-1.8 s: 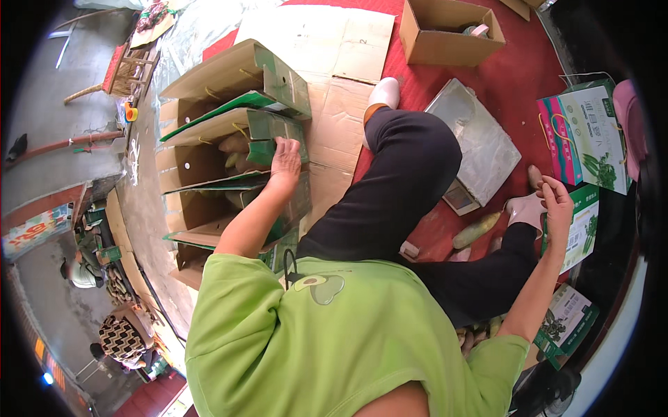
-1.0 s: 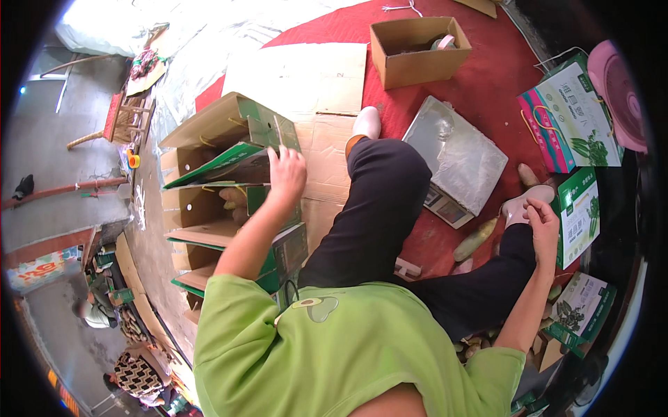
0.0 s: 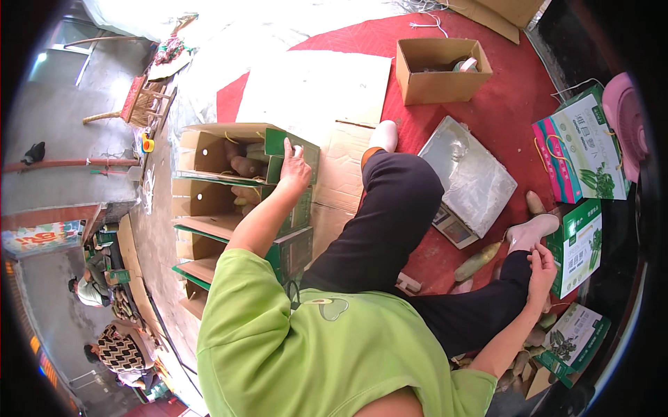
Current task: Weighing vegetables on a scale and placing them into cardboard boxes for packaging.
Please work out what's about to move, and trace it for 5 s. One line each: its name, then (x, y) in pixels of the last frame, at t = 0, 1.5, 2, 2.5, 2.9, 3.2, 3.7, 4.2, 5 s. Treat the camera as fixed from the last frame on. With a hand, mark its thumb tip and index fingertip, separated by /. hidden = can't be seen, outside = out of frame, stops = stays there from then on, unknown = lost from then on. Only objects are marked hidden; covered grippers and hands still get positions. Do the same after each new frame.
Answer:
open green and white cardboard radish box: (572, 340) (572, 340) (572, 340) (572, 340) (572, 340) (570, 347) (574, 339) (577, 355) (616, 239)
left hand: (304, 174)/(299, 168) (462, 207)/(469, 195) (460, 214)/(470, 203) (462, 212)/(471, 202) (447, 186)/(453, 180) (436, 171)/(437, 165) (436, 178)/(441, 173) (443, 185)/(450, 179) (475, 166)/(487, 145)
right hand: (537, 254)/(538, 246) (546, 267)/(546, 262) (529, 254)/(530, 253) (553, 281)/(553, 279) (569, 341)/(570, 342) (570, 364)/(571, 371) (582, 349)/(582, 351) unknown

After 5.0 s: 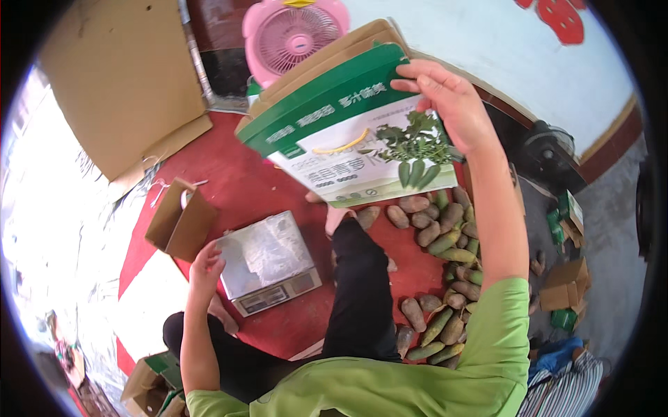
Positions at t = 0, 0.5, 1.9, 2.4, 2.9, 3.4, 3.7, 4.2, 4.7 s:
open green and white cardboard radish box: (350, 125) (252, 230) (260, 230) (249, 227) (258, 236) (249, 229) (246, 231) (245, 231) (253, 230)
left hand: (223, 263)/(216, 244) (201, 279)/(194, 267) (225, 272)/(222, 261) (203, 250)/(196, 247) (215, 260)/(207, 257) (207, 258)/(200, 253) (203, 261)/(198, 256) (204, 265)/(198, 263) (224, 274)/(224, 270)
right hand: (422, 80)/(406, 70) (341, 191)/(330, 199) (403, 279)/(401, 281) (401, 300)/(401, 302) (421, 326)/(420, 327) (408, 350)/(407, 354) (413, 328)/(415, 330) (406, 318)/(410, 306) (403, 321)/(410, 304)

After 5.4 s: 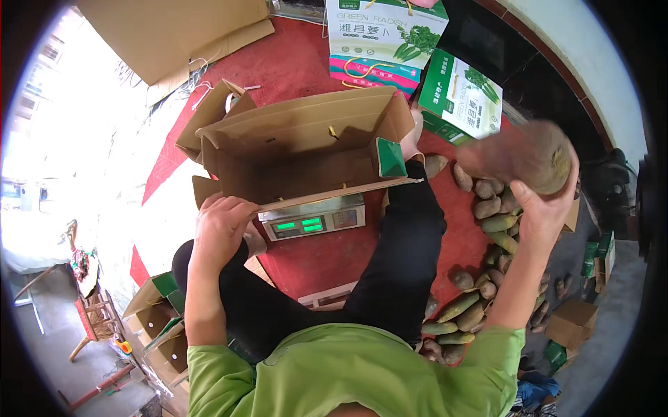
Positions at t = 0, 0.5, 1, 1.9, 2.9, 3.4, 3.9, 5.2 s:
open green and white cardboard radish box: (303, 154) (307, 140) (320, 137) (290, 156) (299, 156) (285, 163) (307, 155) (298, 155)
yellow-green radish: (506, 308) (506, 308) (506, 308) (506, 308) (538, 197) (314, 137) hidden hidden
left hand: (247, 213)/(253, 208) (232, 210)/(236, 206) (224, 203)/(226, 198) (210, 194)/(208, 185) (242, 216)/(243, 213) (240, 216)/(242, 211) (234, 210)/(235, 206) (211, 204)/(212, 204)
right hand: (509, 182)/(551, 136) (265, 191)/(257, 165) (300, 157)/(302, 132) (483, 297)/(484, 302) (573, 243)/(565, 235) (351, 104)/(354, 110) (449, 177)/(449, 174) (429, 188)/(438, 187)

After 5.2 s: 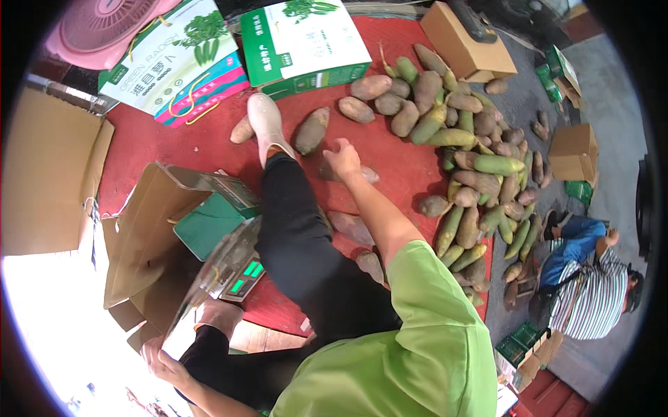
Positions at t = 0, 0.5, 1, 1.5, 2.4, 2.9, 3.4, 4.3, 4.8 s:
open green and white cardboard radish box: (177, 250) (183, 264) (175, 265) (160, 280) (156, 282) (172, 256) (180, 252) (178, 257) (168, 257)
pinkish brown tapered radish: (311, 130) (311, 122) (326, 128) (124, 222) hidden hidden hidden hidden hidden
left hand: (156, 349)/(160, 342) (163, 356)/(168, 347) (186, 356)/(171, 345) (193, 346)/(173, 342) (182, 339)/(174, 337) (170, 338)/(164, 333) (146, 337)/(142, 328) (136, 345)/(135, 331) (138, 349)/(136, 333)
right hand: (323, 154)/(333, 144) (301, 138)/(336, 124) (329, 127)/(345, 112) (182, 258)/(139, 116) (164, 263)/(135, 245) (350, 204)/(348, 192) (372, 256)/(372, 251) (435, 246)/(439, 243) (431, 231)/(436, 233)

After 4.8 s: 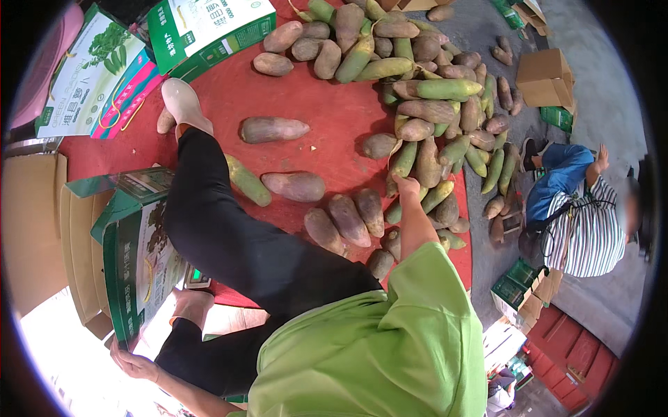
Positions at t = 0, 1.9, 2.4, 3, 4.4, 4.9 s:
open green and white cardboard radish box: (125, 255) (102, 286) (107, 287) (124, 255) (125, 252) (113, 260)
long dark green radish: (402, 165) (102, 297) hidden hidden hidden hidden
long green radish: (397, 211) (397, 211) (397, 211) (397, 211) (417, 202) (404, 209)
left hand: (117, 348)/(114, 334) (142, 336)/(131, 331) (140, 333)/(128, 330) (119, 341)/(112, 333) (123, 345)/(110, 335) (132, 334)/(119, 328)
right hand: (396, 177)/(404, 179) (128, 271)/(114, 245) (79, 261)/(66, 243) (368, 168)/(370, 160) (405, 206)/(410, 209) (404, 227)/(411, 225)

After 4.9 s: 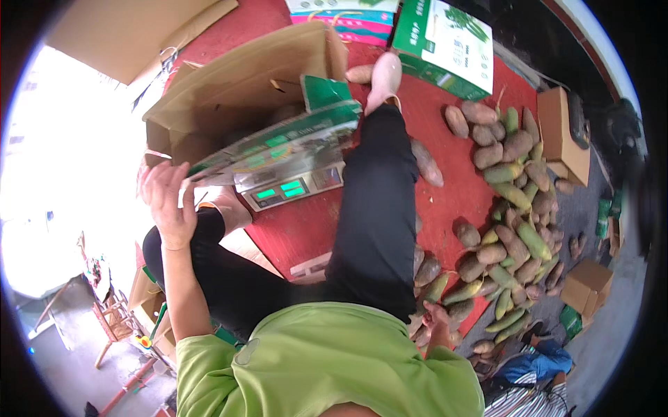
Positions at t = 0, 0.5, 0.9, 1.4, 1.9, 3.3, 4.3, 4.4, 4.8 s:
open green and white cardboard radish box: (254, 113) (237, 119) (230, 119) (228, 127) (249, 127) (267, 119) (256, 125) (255, 121) (242, 121)
long green radish: (435, 289) (476, 199) (274, 22) (264, 123) stops
tan brown radish: (470, 268) hidden hidden hidden hidden (471, 268) (484, 257) (480, 257) (468, 158)
left hand: (188, 183)/(184, 165) (198, 201)/(198, 191) (196, 191)/(196, 180) (196, 186)/(192, 175) (187, 177)/(183, 162) (162, 166)/(163, 151) (178, 174)/(173, 160) (185, 174)/(179, 160) (202, 188)/(196, 176)
right hand: (425, 302)/(429, 304) (462, 236)/(475, 211) (334, 91)/(326, 28) (291, 96)/(277, 56) (460, 186)/(463, 176) (459, 254)/(458, 254) (482, 258)/(474, 260) (478, 259)/(470, 261) (473, 196)/(471, 177)

